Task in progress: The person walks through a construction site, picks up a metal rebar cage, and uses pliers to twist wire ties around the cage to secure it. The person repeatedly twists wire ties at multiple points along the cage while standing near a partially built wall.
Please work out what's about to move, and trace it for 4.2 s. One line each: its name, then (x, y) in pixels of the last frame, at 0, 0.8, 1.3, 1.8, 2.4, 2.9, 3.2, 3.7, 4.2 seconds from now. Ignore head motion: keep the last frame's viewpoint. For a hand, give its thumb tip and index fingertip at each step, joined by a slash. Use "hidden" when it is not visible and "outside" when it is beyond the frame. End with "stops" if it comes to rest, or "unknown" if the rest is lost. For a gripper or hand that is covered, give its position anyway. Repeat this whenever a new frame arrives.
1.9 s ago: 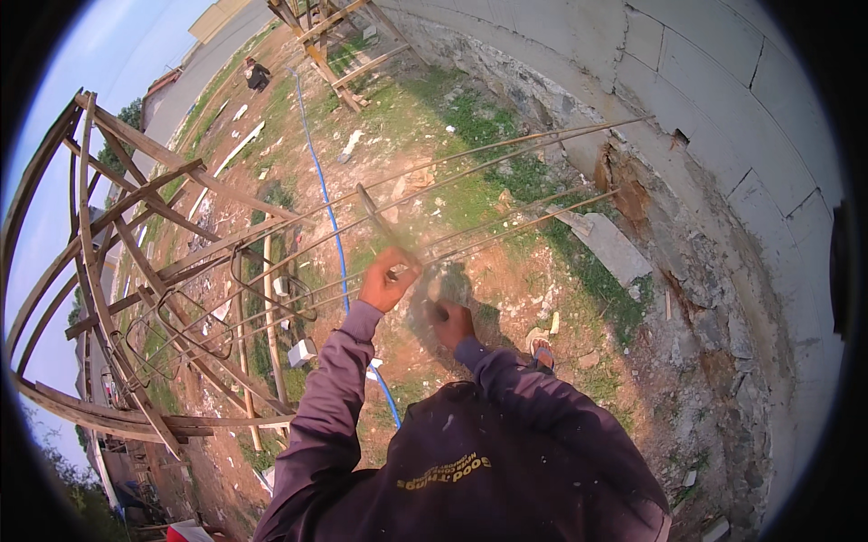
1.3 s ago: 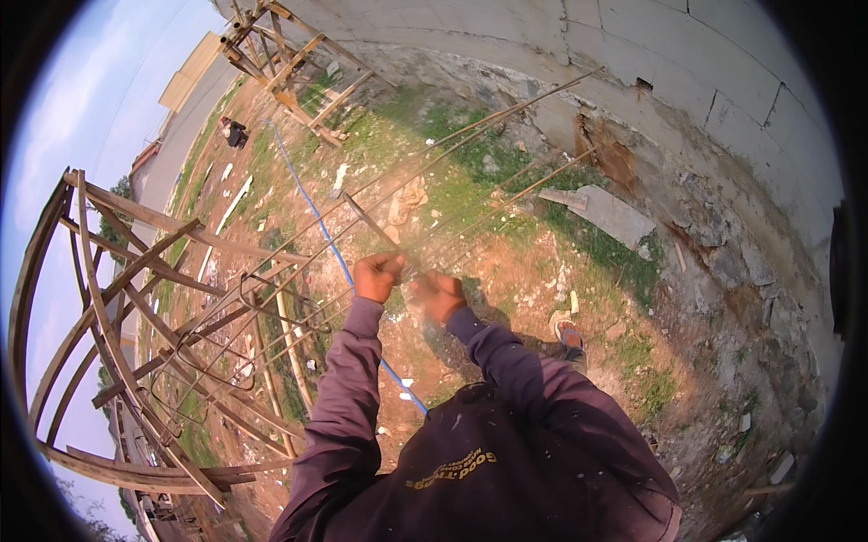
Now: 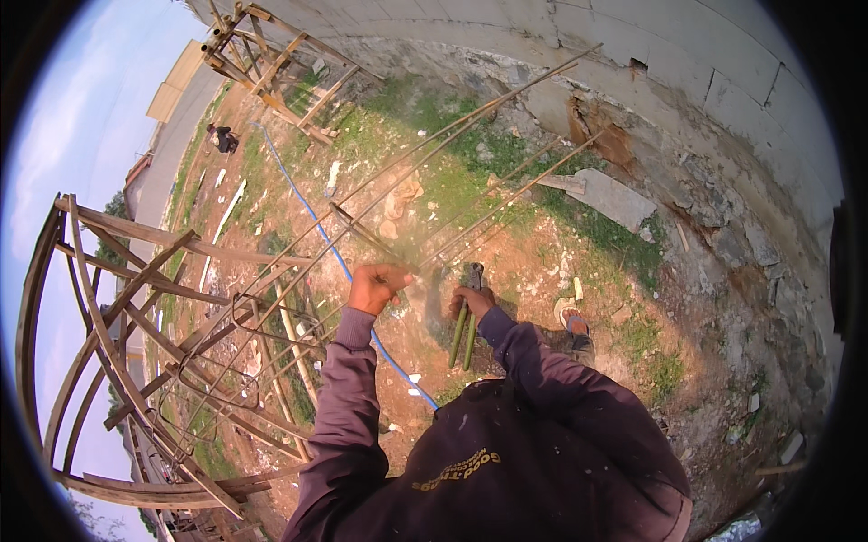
yellow-handled pliers: (468, 309) (441, 270) (443, 273) (445, 272) (431, 300) (426, 297) (452, 294) (450, 300) (437, 298)
left hand: (412, 277)/(408, 277) (407, 280)/(402, 280) (404, 283)/(402, 281) (404, 281)/(401, 285) (400, 280)/(396, 285) (395, 278)/(392, 280) (400, 284)/(399, 287) (396, 282)/(398, 285) (392, 292)/(393, 290)
right hand: (452, 277)/(449, 289) (421, 282)/(432, 279) (426, 290)/(436, 289) (432, 286)/(442, 284) (423, 300)/(430, 298) (419, 301)/(430, 285) (434, 296)/(445, 275) (433, 300)/(438, 284) (435, 309)/(434, 283)

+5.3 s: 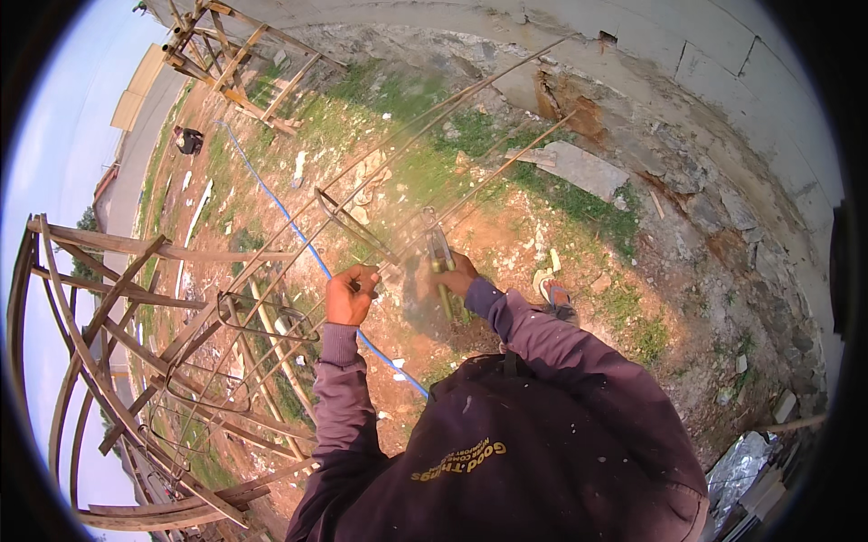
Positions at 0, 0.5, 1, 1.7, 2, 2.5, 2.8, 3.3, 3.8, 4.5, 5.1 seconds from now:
yellow-handled pliers: (441, 263) (409, 267) (435, 260) (414, 252) (419, 240) (418, 242) (480, 264) (433, 259) (443, 299) (431, 315) (461, 257)
long rebar cage: (312, 260) (300, 255) (315, 260) (320, 281) (316, 277) (325, 270) (318, 266) (317, 270) (325, 276) (339, 276) (318, 282)
left hand: (374, 275)/(375, 275) (383, 263)/(380, 267) (402, 279)/(394, 274) (418, 278)/(405, 272) (419, 272)/(403, 267) (417, 268)/(406, 275) (411, 260)/(404, 266) (413, 261)/(404, 276) (421, 280)/(410, 276) (426, 285)/(409, 281) (419, 279)/(405, 277)
right hand: (428, 280)/(430, 259) (389, 287)/(395, 281) (432, 288)/(438, 280) (440, 237)/(420, 233) (434, 231)/(417, 227) (425, 235)/(420, 223) (476, 282)/(473, 268) (444, 264)/(410, 239) (454, 304)/(431, 283) (442, 328)/(430, 297) (447, 261)/(448, 260)

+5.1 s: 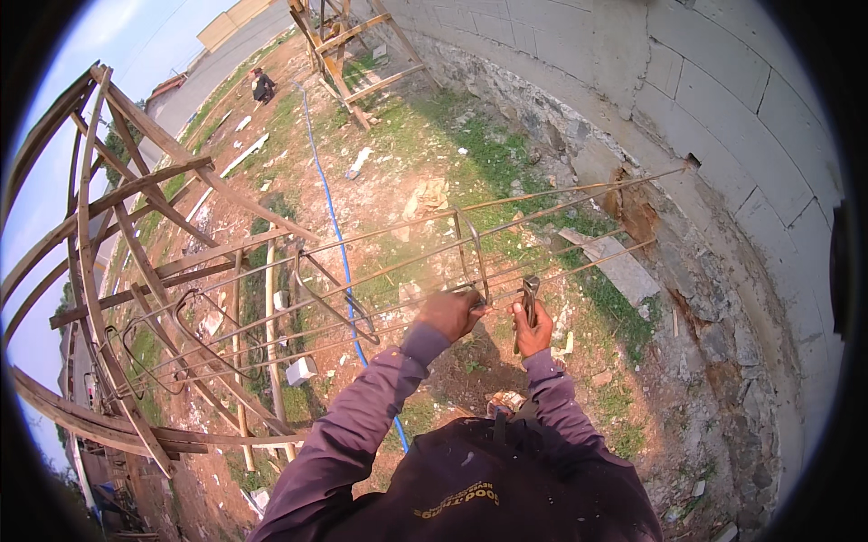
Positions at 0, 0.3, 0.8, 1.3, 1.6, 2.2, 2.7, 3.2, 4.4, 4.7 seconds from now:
yellow-handled pliers: (528, 306) (479, 352) (509, 374) (506, 346) (515, 339) (524, 370) (515, 368) (514, 345) (512, 371) (506, 362)
long rebar cage: (385, 274) (413, 279) (414, 275) (410, 275) (402, 282) (376, 290) (387, 293) (385, 288) (387, 302) (387, 288)
left hand: (487, 311)/(471, 304) (486, 312)/(472, 304) (485, 307)/(477, 300) (488, 307)/(476, 302) (493, 301)/(475, 304) (495, 303)/(486, 305) (491, 303)/(481, 304) (492, 301)/(483, 303) (486, 322)/(475, 326) (486, 308)/(475, 312)
right hand: (514, 305)/(514, 305) (482, 332)/(474, 338) (507, 374)/(490, 347) (495, 343)/(483, 330) (502, 330)/(513, 328) (499, 351)/(504, 362) (505, 361)/(492, 370) (505, 353)/(511, 350) (499, 384)/(506, 383) (499, 363)/(496, 355)

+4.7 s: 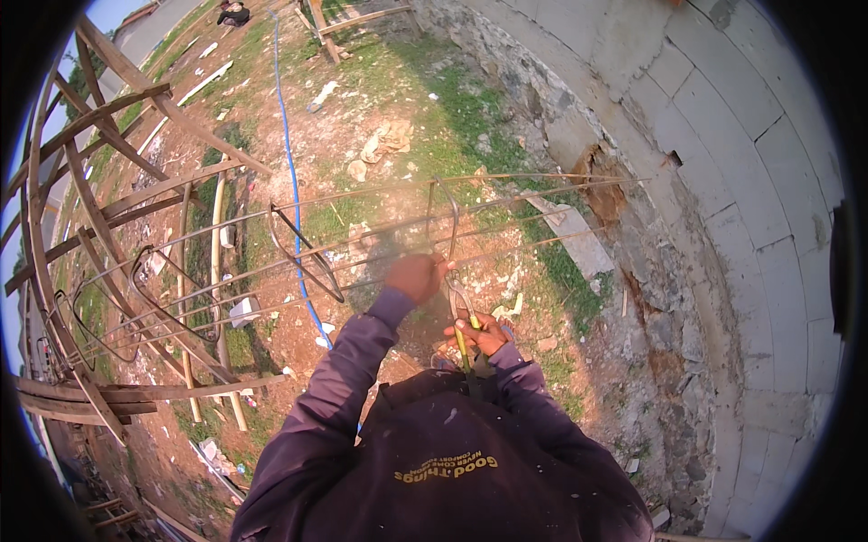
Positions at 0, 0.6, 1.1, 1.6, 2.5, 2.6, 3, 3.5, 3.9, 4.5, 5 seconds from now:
yellow-handled pliers: (464, 322) (468, 320) (469, 311) (500, 284) (465, 316) (470, 321) (474, 322) (488, 322) (528, 262) (487, 319) (479, 285)
long rebar cage: (355, 241) (357, 242) (357, 247) (353, 247) (377, 235) stops
left hand: (451, 266)/(437, 268) (452, 269)/(439, 269) (451, 267)/(436, 274) (458, 268)/(444, 272) (513, 343)/(506, 337) (518, 338)/(505, 339) (479, 290)/(482, 295) (472, 276)/(476, 288) (482, 230)/(493, 243) (483, 271)/(488, 287) (557, 353)/(538, 337)
right hand: (457, 323)/(453, 315) (451, 331)/(457, 318) (465, 324)/(480, 312) (490, 278)/(521, 299) (459, 339)/(464, 333) (460, 344)/(464, 338) (467, 352)/(466, 341) (485, 358)/(482, 351) (554, 292)/(550, 283) (488, 356)/(485, 355) (483, 305)/(495, 305)

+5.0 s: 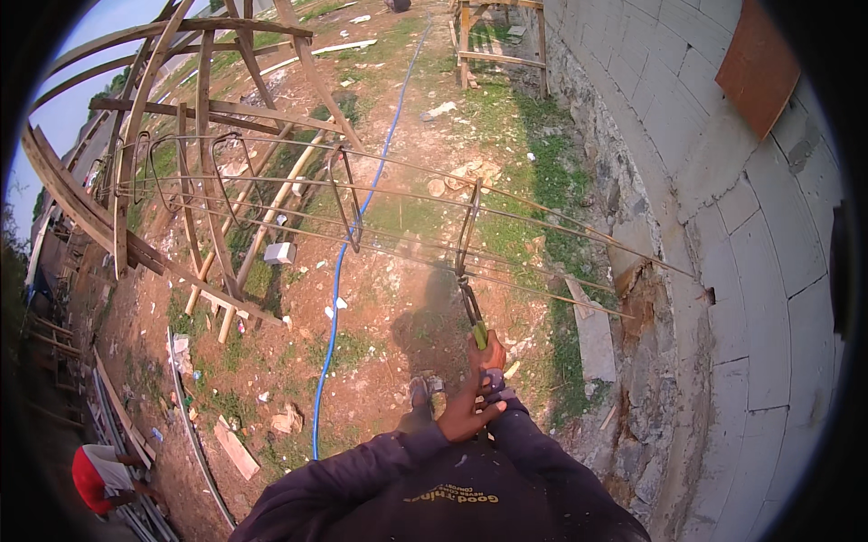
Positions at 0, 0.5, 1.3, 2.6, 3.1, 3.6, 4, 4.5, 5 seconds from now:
yellow-handled pliers: (475, 320) (471, 330) (475, 339) (480, 347) (490, 376) (486, 344) (448, 310) (374, 302) (379, 267)
rectangular steel stirrup: (345, 199) (345, 199) (345, 199) (345, 199) (345, 199) (345, 199) (345, 199) (331, 186) (330, 188)
left hand: (500, 397)/(495, 379) (392, 350)/(386, 356) (486, 317)/(487, 329) (455, 308)/(453, 316) (378, 317)/(389, 326) (348, 387)/(356, 392) (325, 333)/(322, 353) (354, 224)/(341, 183) (348, 230)/(335, 187)
right hand: (469, 338)/(480, 343) (458, 348)/(471, 354) (476, 376)/(469, 380) (482, 375)/(476, 348) (485, 400)/(487, 379) (473, 363)/(474, 346) (427, 315)/(431, 308) (364, 299)/(372, 289) (364, 273)/(374, 269)

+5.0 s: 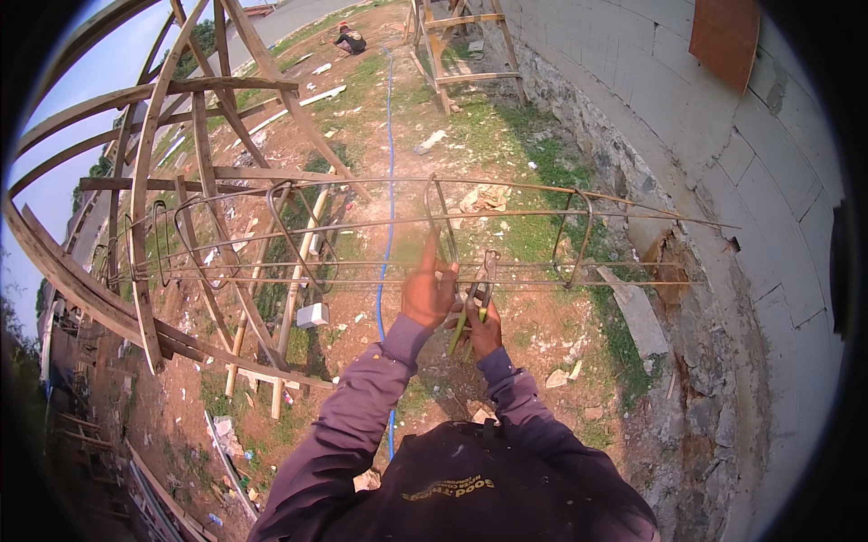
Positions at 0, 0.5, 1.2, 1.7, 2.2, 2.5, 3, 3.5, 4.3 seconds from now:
yellow-handled pliers: (476, 301) (480, 290) (449, 293) (469, 338) (389, 344) (374, 311) (356, 289) (356, 283) (347, 277)
rectangular steel stirrup: (301, 237) (301, 237) (301, 237) (301, 237) (307, 224) (306, 216) (310, 223) (302, 221) (309, 218)
left hand: (454, 269)/(431, 227) (456, 263)/(432, 223) (439, 264)/(424, 222) (367, 279)/(344, 264) (324, 273)/(311, 256) (324, 264)/(312, 254) (326, 271)/(314, 255) (313, 269)/(302, 249) (317, 268)/(313, 246)
right hand: (464, 310)/(469, 304) (457, 285)/(462, 284) (435, 291)/(437, 284) (461, 335)/(464, 335) (384, 360)/(389, 347) (360, 330)/(370, 318) (343, 303)/(348, 299) (341, 298)/(344, 295) (326, 286)/(332, 289)

